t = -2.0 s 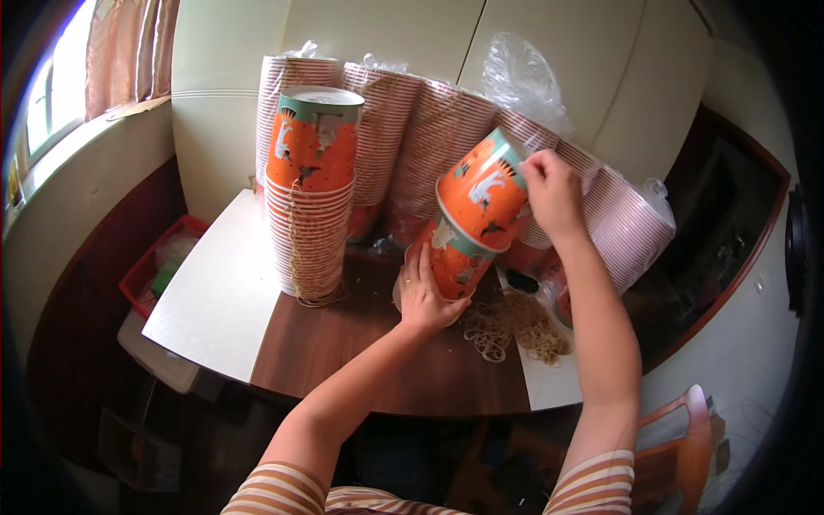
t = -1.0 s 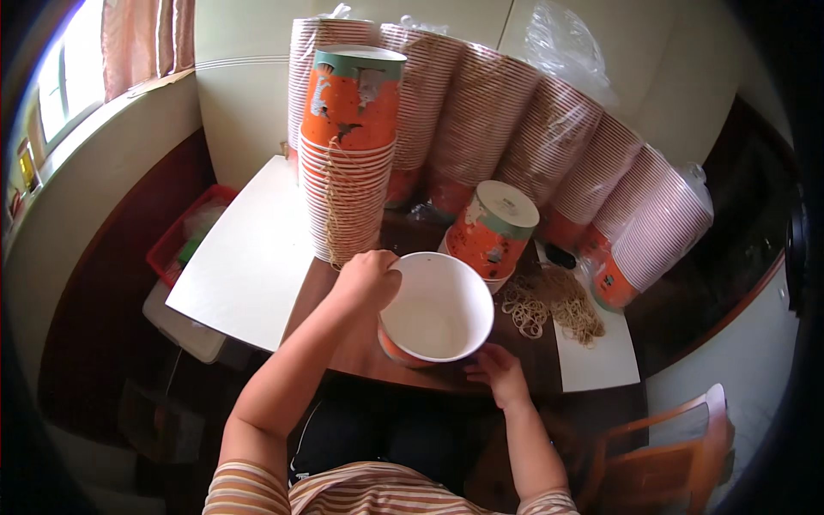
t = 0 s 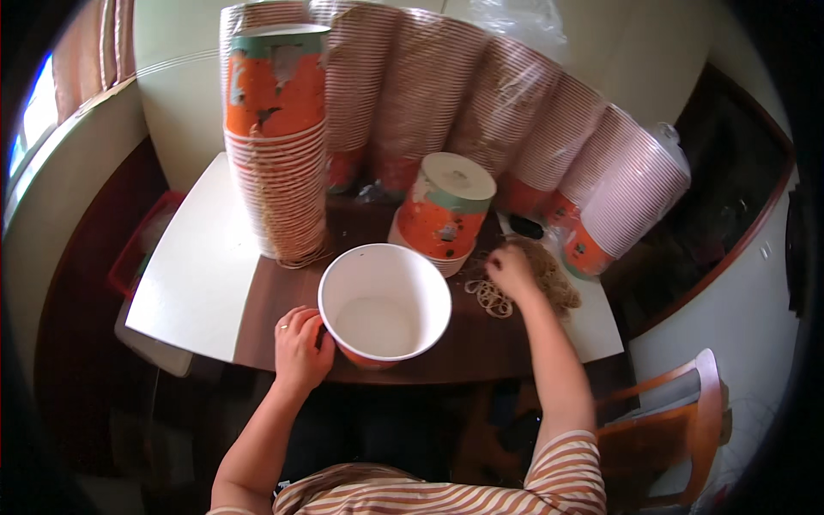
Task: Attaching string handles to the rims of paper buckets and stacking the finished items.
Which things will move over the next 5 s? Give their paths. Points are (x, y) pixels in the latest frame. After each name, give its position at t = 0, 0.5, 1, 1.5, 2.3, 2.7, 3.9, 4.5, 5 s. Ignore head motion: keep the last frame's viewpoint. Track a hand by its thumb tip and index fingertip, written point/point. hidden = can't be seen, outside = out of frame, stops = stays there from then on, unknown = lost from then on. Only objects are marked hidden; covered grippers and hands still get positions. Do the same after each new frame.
length of tan twine: hidden (550, 217) (528, 269) (482, 356) (446, 390) (412, 426) (401, 421) (397, 436) (399, 428)
left hand: (327, 334)/(324, 317) (338, 332)/(335, 320) (332, 332)/(330, 321) (425, 411)/(426, 374) (395, 406)/(399, 412) (406, 419)/(408, 427) (391, 423)/(395, 425) (388, 435)/(390, 435) (379, 440)/(388, 425)
right hand: (489, 263)/(493, 262) (583, 183)/(579, 184) (656, 132)/(646, 134) (503, 345)/(502, 344) (499, 373)/(497, 375) (416, 443)/(410, 397) (405, 424)/(403, 415) (406, 436)/(403, 431) (413, 429)/(407, 422)

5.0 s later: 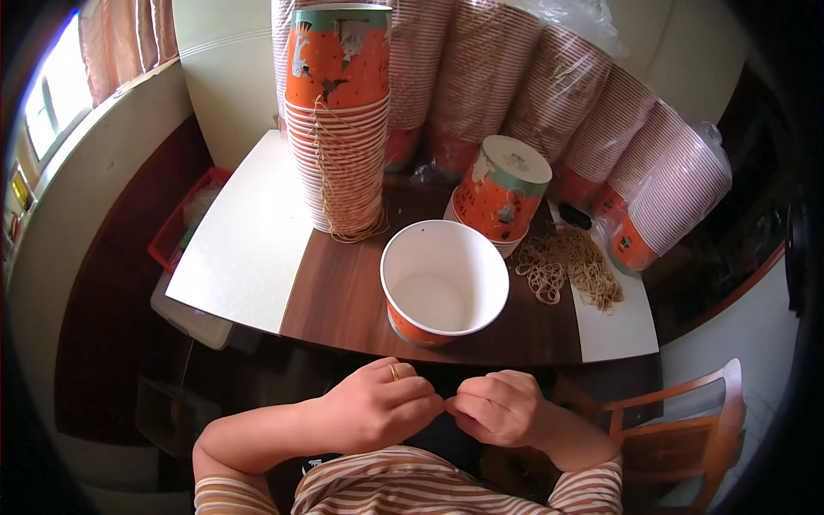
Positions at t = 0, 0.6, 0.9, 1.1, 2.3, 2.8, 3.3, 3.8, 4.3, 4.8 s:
orange paper bucket with white interior: (443, 282) (443, 282) (443, 282) (442, 288) (454, 297) (456, 287) (443, 283) (434, 278) (422, 276) (407, 270)
length of tan twine: (447, 406) (462, 373) (495, 325) (490, 319) (486, 323) (433, 268) (406, 345) (395, 341) (394, 347) (386, 351)
left hand: (426, 417)/(437, 402) (417, 366)/(434, 355) (420, 243)/(422, 223) (402, 239)/(408, 227) (397, 257)/(407, 256) (393, 267)/(398, 274) (382, 339)/(388, 348) (389, 362)/(388, 354) (384, 348)/(390, 328) (382, 339)/(378, 337)
right hand: (458, 407)/(455, 399) (457, 358)/(458, 348) (452, 258)/(449, 259) (437, 243)/(439, 245) (422, 254)/(427, 260) (447, 266)/(448, 252) (403, 383)/(396, 379) (396, 354)/(400, 348) (399, 361)/(401, 355) (395, 337)/(397, 329)

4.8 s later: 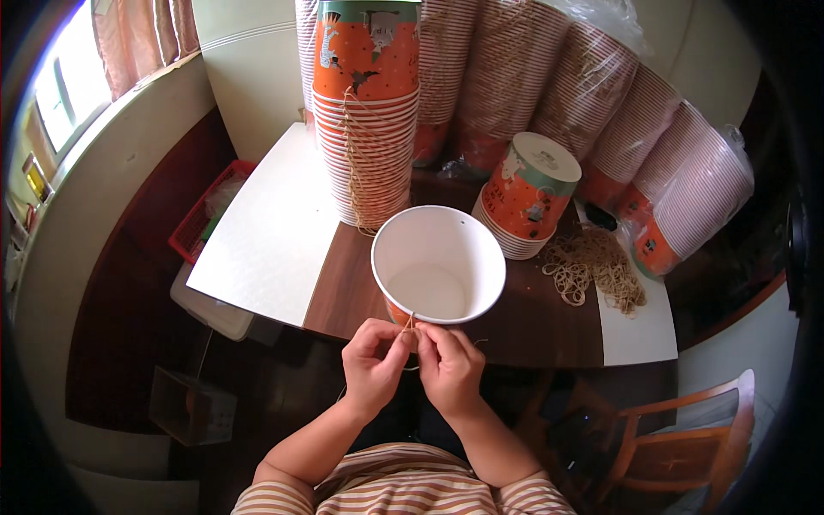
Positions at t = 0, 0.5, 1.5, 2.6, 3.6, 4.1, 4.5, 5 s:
orange paper bucket with white interior: (436, 267) (374, 257) (396, 258) stops
length of tan twine: (412, 348) (410, 370) (411, 346) (403, 358) (404, 360) (402, 362) stops
left hand: (408, 336)/(404, 333) (400, 333)/(402, 329) (402, 332)/(397, 324) (386, 326)/(389, 322) (395, 326)/(394, 323) (389, 329)/(391, 322) (393, 330)/(395, 331) (398, 347)/(402, 345)
right hand: (422, 333)/(425, 325) (416, 318)/(406, 315) (423, 323)/(411, 318) (416, 314)/(409, 310) (416, 319)/(410, 319) (412, 316)/(403, 320) (410, 312)/(416, 315) (402, 332)/(396, 328)

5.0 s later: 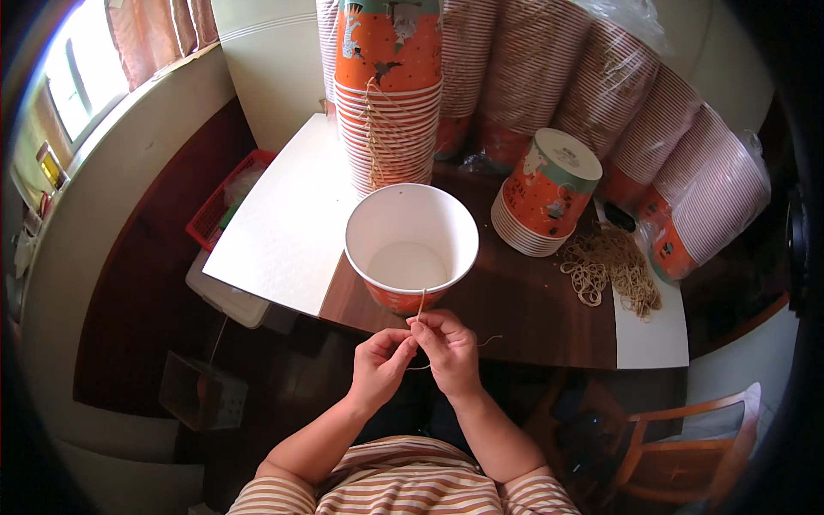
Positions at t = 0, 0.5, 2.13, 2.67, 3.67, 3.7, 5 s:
orange paper bucket with white interior: (411, 247) (410, 244) (445, 246) (445, 246) (445, 246) (445, 246) (450, 253)
length of tan twine: (417, 360) (415, 355) (472, 356) (456, 343) (461, 342) (461, 342) (473, 269)
left hand: (413, 340)/(418, 338) (413, 349)/(414, 354) (400, 371)/(422, 396) (428, 395)/(431, 409) (419, 380)/(420, 385) (419, 380)/(420, 385) (394, 207)/(401, 200)
right hand: (418, 325)/(413, 321) (425, 292)/(415, 300) (473, 358)/(479, 357) (425, 415)/(412, 367) (432, 383)/(432, 378) (433, 382)/(433, 377) (424, 209)/(426, 212)

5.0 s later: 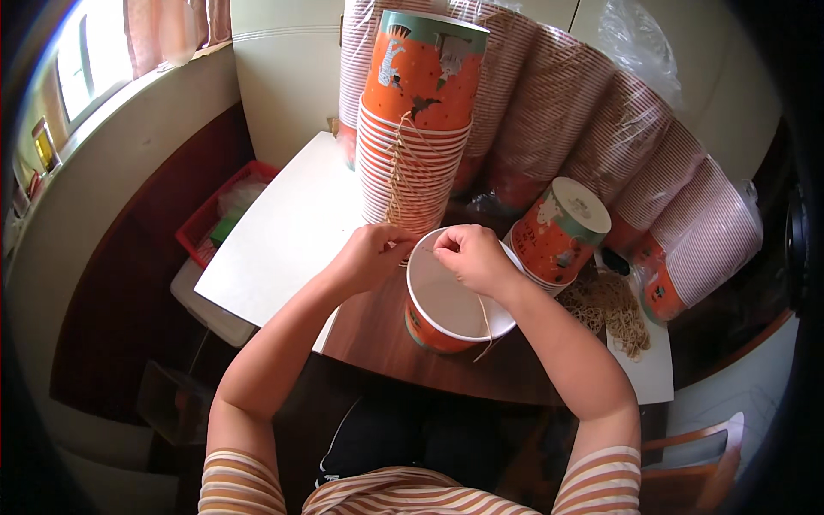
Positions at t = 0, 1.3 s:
length of tan twine: (484, 313) (460, 295)
left hand: (408, 245)/(415, 238) (414, 279)/(415, 276)
right hand: (440, 250)/(440, 252) (433, 268)/(434, 268)

